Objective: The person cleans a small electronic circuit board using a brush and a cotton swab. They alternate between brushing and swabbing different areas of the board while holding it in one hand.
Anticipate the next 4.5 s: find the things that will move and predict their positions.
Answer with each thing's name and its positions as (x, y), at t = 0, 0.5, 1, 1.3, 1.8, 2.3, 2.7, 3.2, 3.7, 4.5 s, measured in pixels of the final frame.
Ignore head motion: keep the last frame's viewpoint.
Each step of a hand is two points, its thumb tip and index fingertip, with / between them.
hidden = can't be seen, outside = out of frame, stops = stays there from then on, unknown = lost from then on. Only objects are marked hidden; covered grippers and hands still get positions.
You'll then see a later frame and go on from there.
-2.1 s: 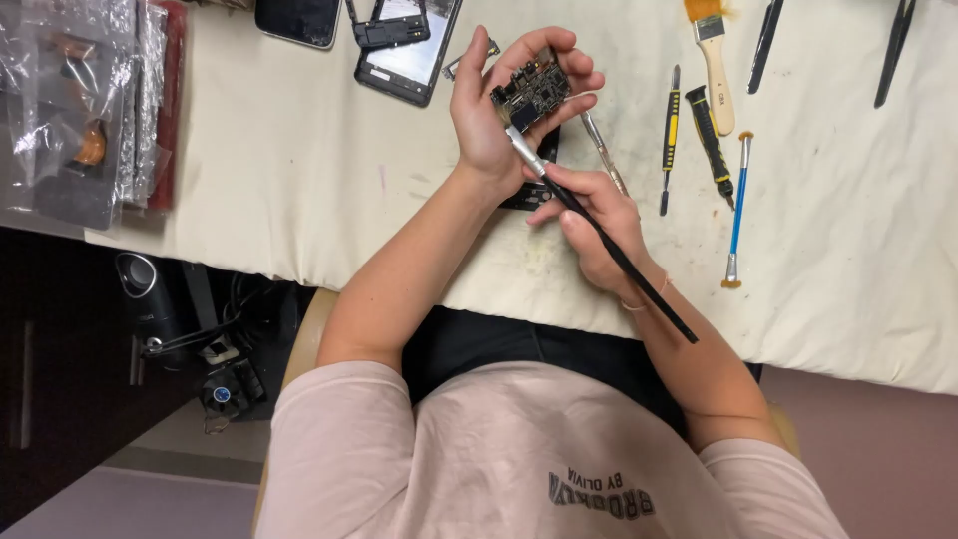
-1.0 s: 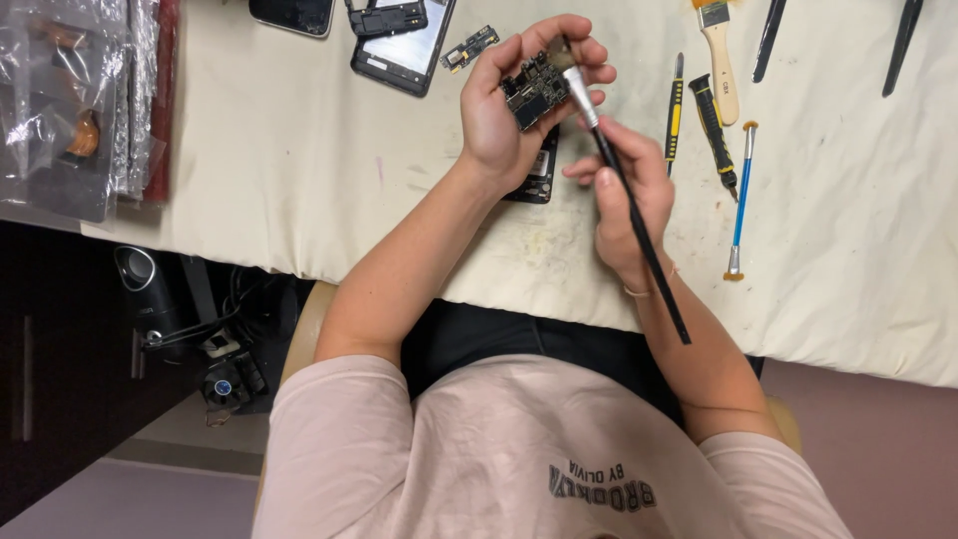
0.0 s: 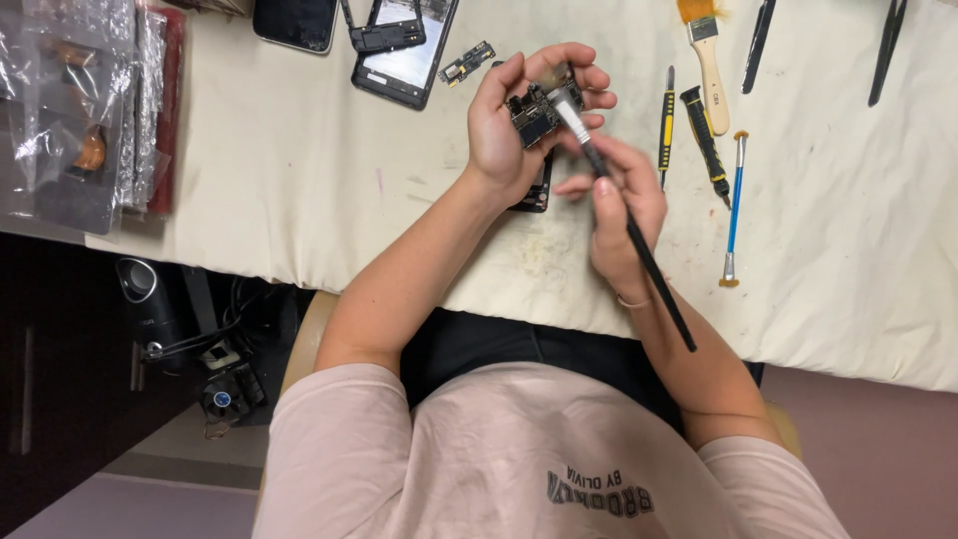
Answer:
large square circuit board: (540, 111) (539, 101) (533, 94) (530, 93) (523, 99) (523, 91) (523, 87) (523, 94) (531, 96) (546, 95)
long black-handled brush: (623, 214) (622, 216) (610, 227) (609, 225) (623, 207) (621, 203) (605, 219) (617, 203) (601, 217) (605, 221)
left hand: (521, 54)/(592, 61) (513, 52)/(576, 55) (498, 45)/(571, 50) (477, 36)/(576, 48) (476, 36)/(572, 49) (481, 38)/(566, 51) (473, 38)/(565, 49) (476, 41)/(564, 54) (494, 42)/(572, 57) (521, 43)/(587, 56)
right hand: (601, 177)/(594, 139) (588, 186)/(574, 146) (575, 199)/(556, 155) (575, 202)/(556, 160) (604, 176)/(592, 128) (593, 173)/(582, 132) (566, 198)/(550, 159) (594, 173)/(586, 130) (570, 198)/(562, 150) (571, 201)/(557, 155)

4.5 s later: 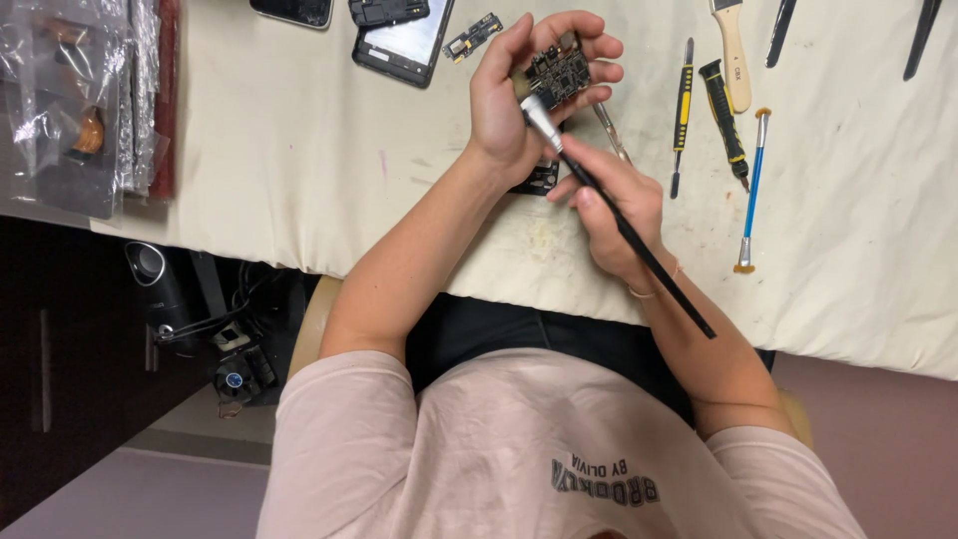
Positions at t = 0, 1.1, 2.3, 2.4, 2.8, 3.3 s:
large square circuit board: (555, 75) (542, 74) (536, 68) (540, 71) (555, 80) (576, 76)
long black-handled brush: (615, 208) (616, 211) (600, 212) (605, 207) (623, 197) (655, 174)
left hand: (529, 19)/(599, 31) (496, 8)/(584, 26) (465, 9)/(570, 13) (475, 9)/(583, 16) (500, 16)/(609, 36) (518, 13)/(627, 9)
right hand: (581, 186)/(566, 138) (574, 195)/(555, 150) (579, 199)/(557, 159) (599, 188)/(576, 145) (619, 183)/(606, 132) (648, 151)/(646, 99)

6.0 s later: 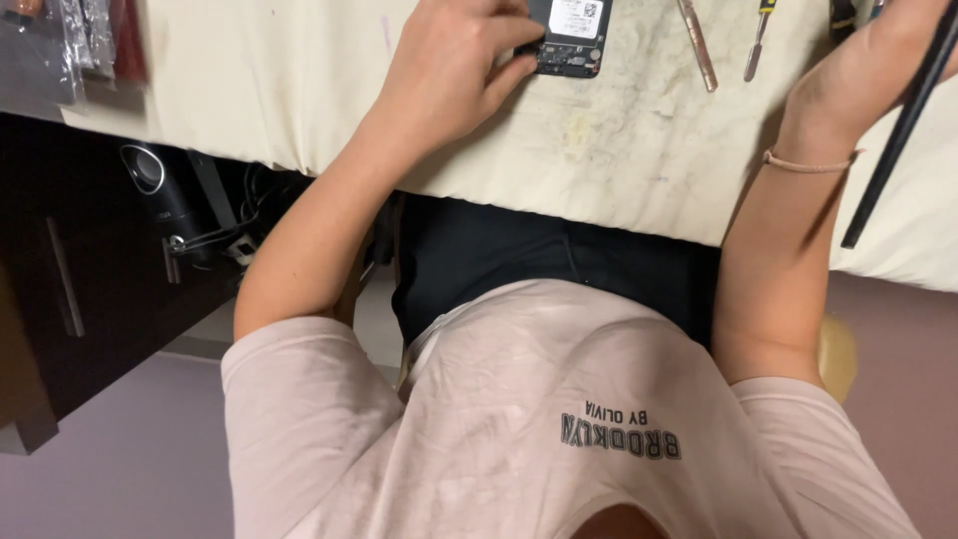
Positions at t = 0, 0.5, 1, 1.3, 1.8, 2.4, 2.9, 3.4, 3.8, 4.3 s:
small clear-handled brush: (695, 36) (695, 36) (695, 36) (689, 18) outside outside outside outside outside outside
left hand: (532, 66)/(528, 46) (535, 31)/(511, 30) outside outside outside outside outside outside outside outside

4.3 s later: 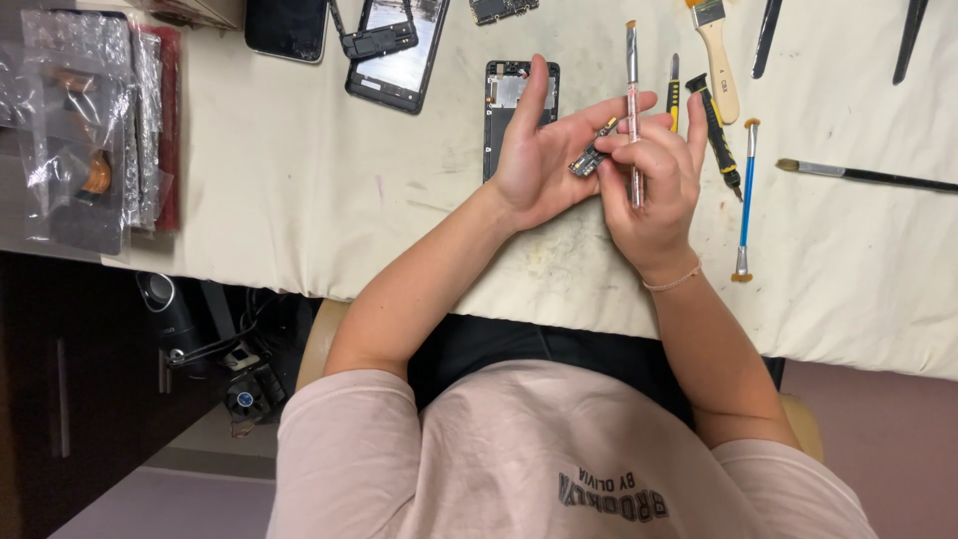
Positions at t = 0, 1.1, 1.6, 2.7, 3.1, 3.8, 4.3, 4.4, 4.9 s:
small narrow circuit board: (594, 150) (581, 135) (546, 105) stops
small clear-handled brush: (633, 114) (637, 122) (617, 138) (570, 164) (565, 170) (544, 187) (562, 166) (573, 162) (596, 152)
left hand: (535, 60)/(657, 99) (544, 69)/(634, 105) (481, 46)/(593, 66) (481, 59)/(599, 75) (478, 60)/(603, 75) (462, 56)/(599, 66) (460, 56)/(597, 63) (461, 57)/(597, 64) (472, 57)/(601, 66)
right hand: (615, 151)/(619, 159) (601, 175)/(626, 169) (635, 175)/(630, 140) (602, 191)/(586, 161) (595, 199)/(581, 167) (579, 209)/(562, 176) (599, 191)/(584, 159) (605, 187)/(591, 155) (628, 176)/(614, 140)

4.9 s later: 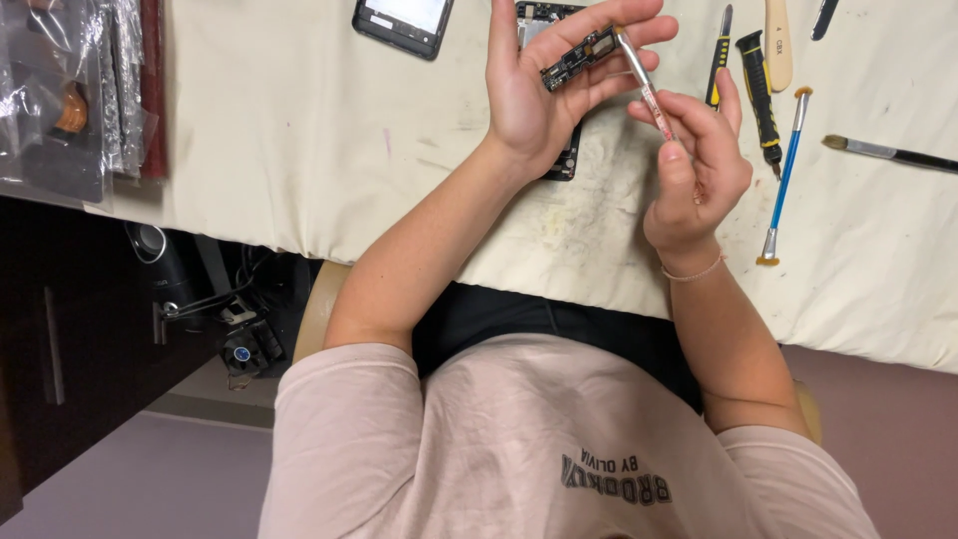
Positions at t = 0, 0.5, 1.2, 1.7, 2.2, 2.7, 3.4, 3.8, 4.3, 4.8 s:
small clear-handled brush: (656, 111) (646, 114) (606, 140) (594, 147) (596, 147) (602, 140) (621, 127) (642, 126) (655, 118) (608, 130)
left hand: outside/(653, 9) outside/(637, 9) outside/(645, 1) outside/(638, 2) outside outside outside/(614, 11) outside/(615, 16) outside/(637, 14) outside/(643, 15)
right hand: (671, 143)/(656, 100) (660, 147)/(644, 107) (617, 169)/(599, 132) (609, 172)/(590, 138) (610, 172)/(591, 138) (617, 165)/(598, 130) (634, 155)/(619, 118) (655, 150)/(639, 112) (663, 147)/(650, 104) (621, 162)/(605, 124)

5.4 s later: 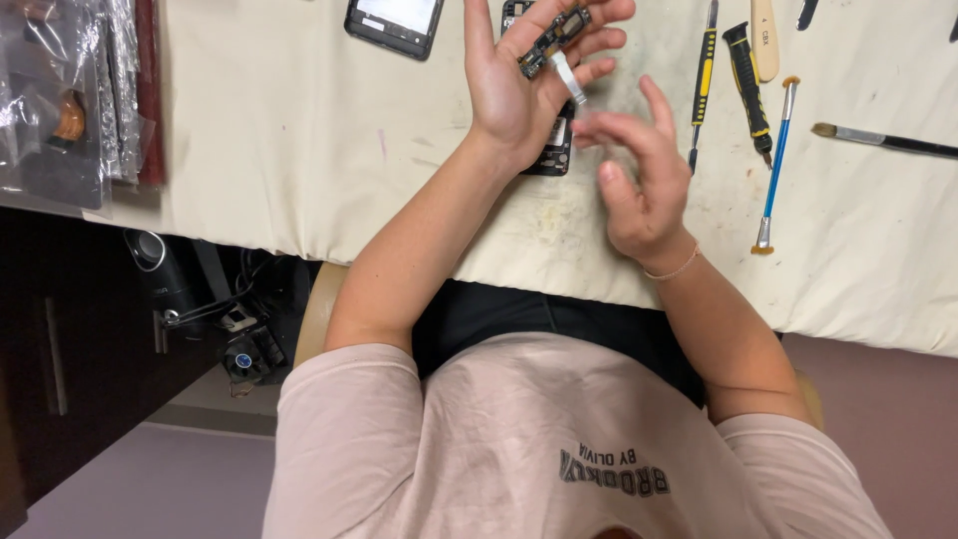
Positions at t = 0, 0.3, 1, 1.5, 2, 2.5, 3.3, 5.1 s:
small narrow circuit board: (554, 42) (552, 36) (620, 91) (544, 25) (584, 26) (580, 21) (551, 4) (572, 2)
small clear-handled brush: (591, 120) (675, 73) (655, 83) (649, 83) (634, 92) stops
yellow and black metal spudger: (702, 82) (702, 82) (702, 82) (702, 82) (712, 68) (791, 35) (699, 102) (699, 102)
black and yellow screwdriver: (748, 91) (748, 91) (748, 91) (748, 91) (748, 91) (748, 91) (765, 82) (808, 70)
blue double-ended brush: (777, 165) (777, 165) (777, 165) (777, 165) (777, 165) (777, 165) (805, 128) hidden
left hand: outside/(603, 0) outside/(595, 2) (571, 5)/(635, 71) outside/(583, 6) outside outside outside outside
right hand: (614, 154)/(606, 121) (655, 105)/(643, 81) (630, 108)/(630, 97) (610, 112)/(629, 77) (683, 89)/(720, 93) (782, 69)/(775, 88) (765, 122)/(786, 94) unknown

